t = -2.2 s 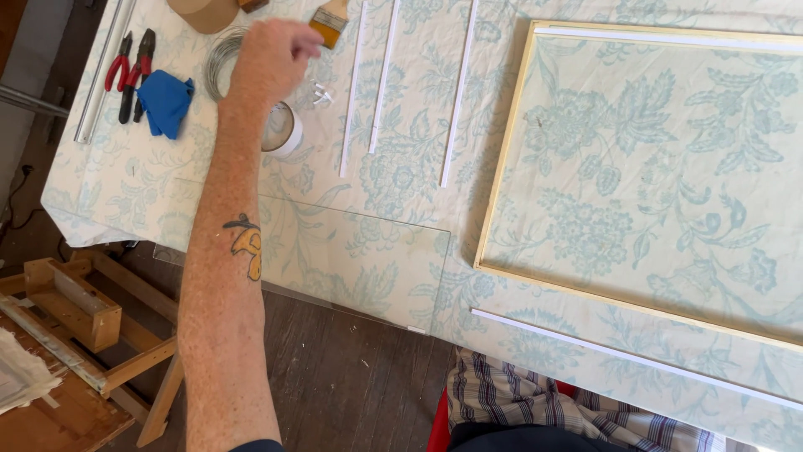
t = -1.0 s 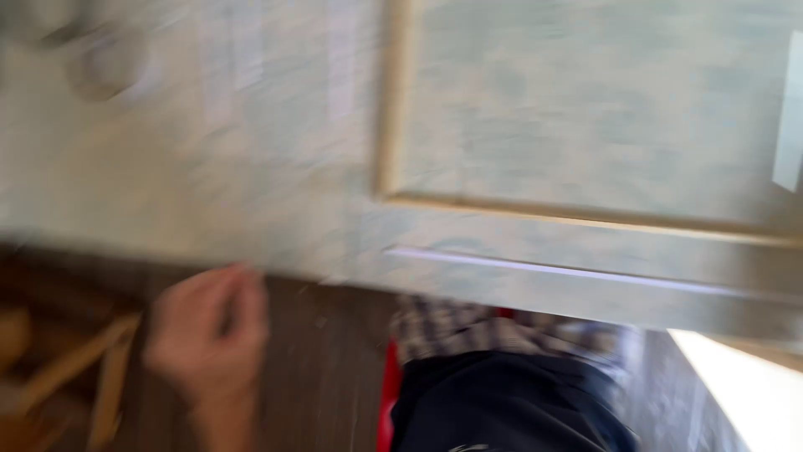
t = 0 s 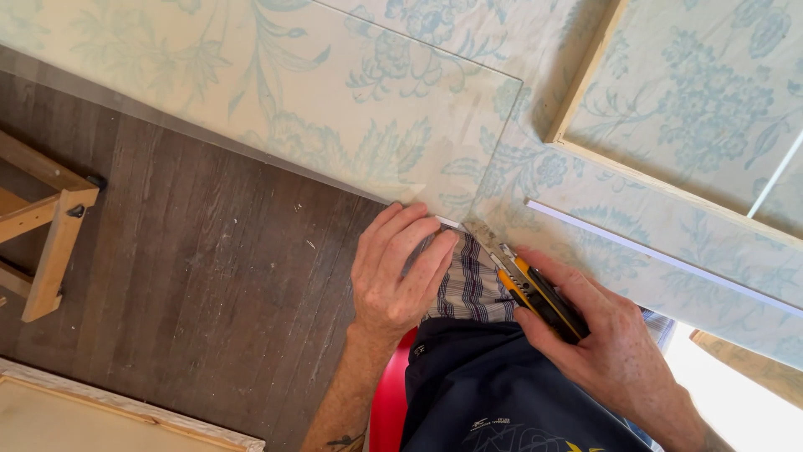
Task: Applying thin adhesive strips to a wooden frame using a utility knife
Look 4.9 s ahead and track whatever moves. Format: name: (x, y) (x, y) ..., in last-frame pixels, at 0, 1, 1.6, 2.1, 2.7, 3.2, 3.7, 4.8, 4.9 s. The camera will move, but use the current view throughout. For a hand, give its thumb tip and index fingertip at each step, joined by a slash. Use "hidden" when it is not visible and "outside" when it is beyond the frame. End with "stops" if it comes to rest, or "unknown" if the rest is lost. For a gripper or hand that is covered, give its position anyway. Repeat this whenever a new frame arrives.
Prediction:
yellow and black utility knife: (537, 291) (531, 290) (539, 292) (528, 288) (525, 293) (530, 304) (631, 293) stops
small piece of white adhesive tape: (448, 222) (448, 222) (448, 222) (444, 224) (442, 224) (442, 232) (553, 224) stops
left hand: (453, 235)/(454, 234) (451, 231)/(458, 228) (440, 238)/(445, 240) (451, 229)/(456, 228) (451, 238)/(452, 230) (454, 249)/(458, 239) (514, 239)/(520, 238) (550, 242)/(562, 223) (551, 242)/(562, 223)
right hand: (520, 319)/(521, 252) (517, 322)/(514, 253) (522, 321)/(520, 256) (513, 318)/(510, 253) (508, 323)/(507, 256) (513, 328)/(514, 261) (606, 321)/(623, 258) (612, 315)/(628, 253) (613, 316)/(628, 254)

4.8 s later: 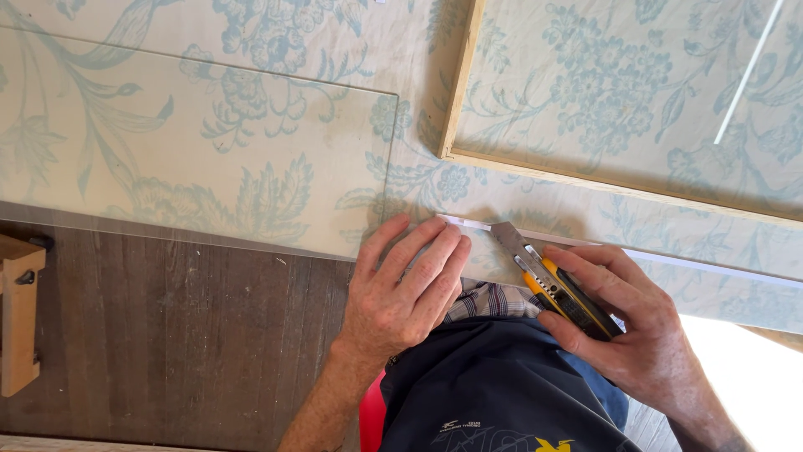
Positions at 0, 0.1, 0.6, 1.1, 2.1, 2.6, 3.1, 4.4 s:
yellow and black utility knife: (562, 289) (563, 289) (563, 290) (562, 289) (566, 290) (594, 307) (601, 301) (159, 50)
left hand: (454, 268)/(466, 242) (455, 268)/(466, 242) (458, 258)/(474, 234) (461, 256)/(474, 230) (468, 245)/(475, 222) (471, 251)/(491, 225) (415, 234)/(415, 201) (34, 298)/outside
right hand: (545, 319)/(549, 253) (545, 319)/(549, 253) (546, 320)/(551, 252) (545, 319)/(549, 252) (549, 321)/(554, 251) (576, 339)/(587, 272) (581, 334)/(599, 257) (85, 168)/(82, 57)

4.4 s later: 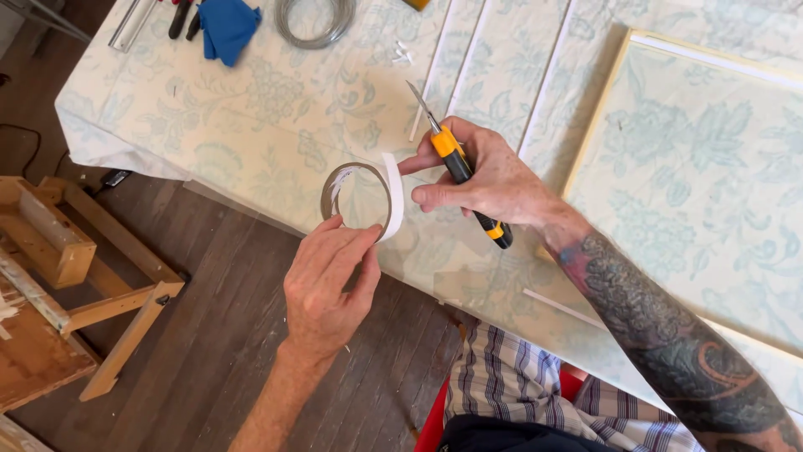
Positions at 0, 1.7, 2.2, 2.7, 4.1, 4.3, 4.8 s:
yellow and black utility knife: (459, 166) hidden outside outside (440, 48) (428, 198) (475, 293)
roll of white adhesive tape: (361, 202) (291, 277) (326, 312) (318, 320) (338, 320) (351, 334) (423, 361)
left hand: (369, 244)/(376, 233) (300, 325)/(288, 309) (331, 356)/(321, 336) (325, 361)/(317, 345) (343, 363)/(335, 347) (363, 371)/(364, 364) (424, 401)/(423, 395)

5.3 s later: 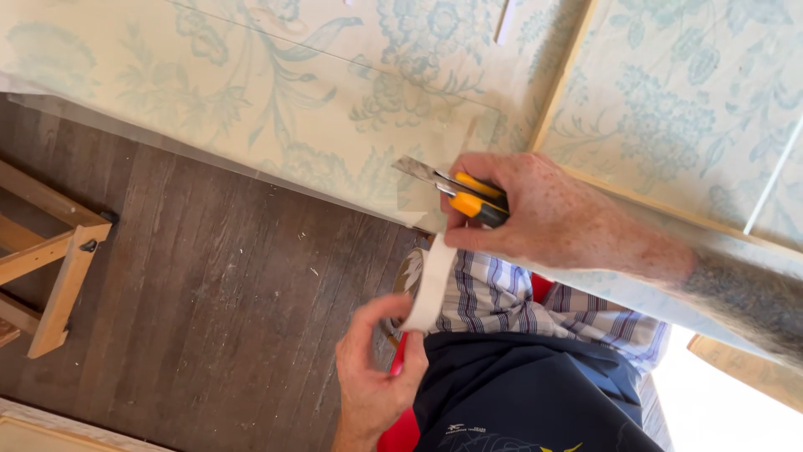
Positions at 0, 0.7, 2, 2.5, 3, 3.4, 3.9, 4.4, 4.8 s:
yellow and black utility knife: (472, 200) (457, 197) (450, 203) (500, 214) (510, 248) (504, 241) stops
roll of white adhesive tape: (419, 291) (421, 291) (419, 290) (422, 283) (421, 272) (421, 264) stops
left hand: (416, 332)/(406, 303) (445, 301)/(423, 254) (446, 298)/(423, 253) (449, 280)/(422, 241) (445, 267)/(430, 230) (452, 264)/(434, 229) (462, 266)/(436, 227) (457, 265)/(430, 226) (454, 261)/(430, 226)
right hand: (447, 237)/(463, 227) (445, 222)/(448, 185) (447, 225)/(451, 194) (483, 252)/(470, 177) (515, 277)/(490, 244) (522, 256)/(479, 238) (527, 252)/(475, 236) (532, 255)/(473, 234) (534, 256)/(480, 235)

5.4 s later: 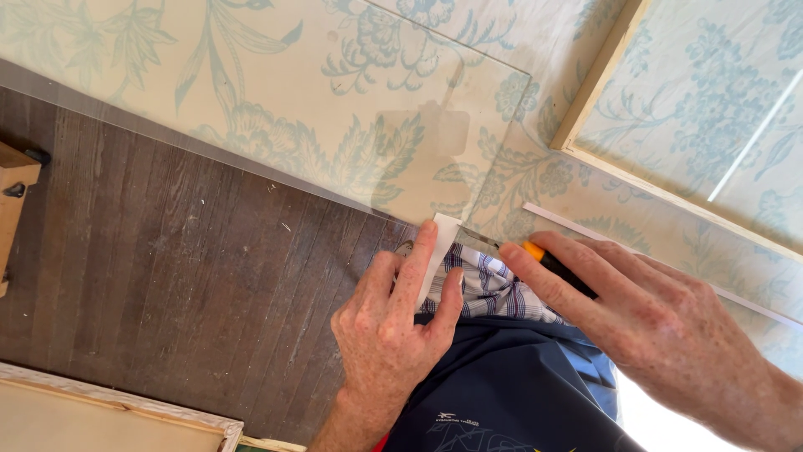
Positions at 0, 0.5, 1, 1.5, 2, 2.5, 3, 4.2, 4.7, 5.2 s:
yellow and black utility knife: (546, 261) (553, 264) (544, 254) (528, 254) (522, 254) (523, 254) (537, 259) (531, 262) (523, 256) (524, 259)
right hand: (587, 284)/(514, 253) (584, 290)/(522, 260) (575, 281)/(515, 249) (559, 274)/(499, 248) (546, 277)/(487, 247) (557, 270)/(490, 246) (574, 282)/(506, 252) (559, 292)/(502, 258) (550, 280)/(494, 248) (564, 273)/(494, 249)

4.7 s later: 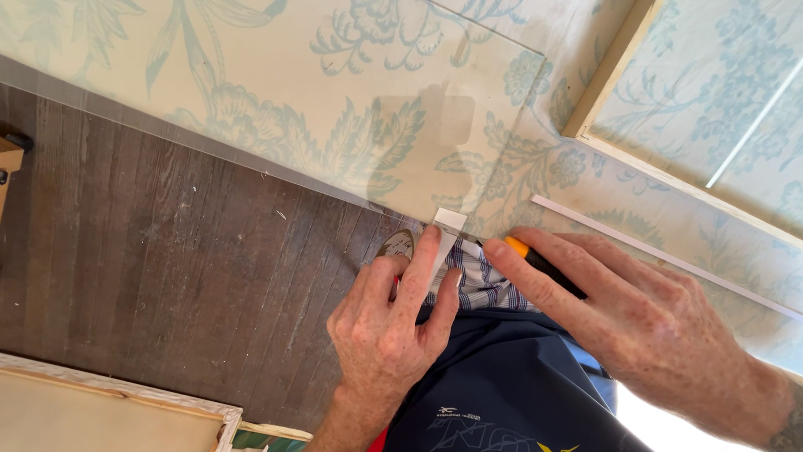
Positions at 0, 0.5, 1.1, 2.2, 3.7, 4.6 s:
yellow and black utility knife: (529, 256) (530, 259) (555, 265) (524, 264) (541, 267) (589, 280)
roll of white adhesive tape: (424, 270) (426, 268) (430, 268) (423, 272) (426, 271) (413, 311)
left hand: (453, 263)/(434, 231) (448, 260)/(432, 229) (451, 259)/(433, 229) (444, 264)/(427, 236) (445, 257)/(414, 218) (445, 306)/(415, 250)
right hand: (558, 282)/(499, 248) (573, 274)/(498, 248) (598, 289)/(523, 258) (555, 289)/(495, 254) (578, 293)/(510, 261) (582, 300)/(575, 244)

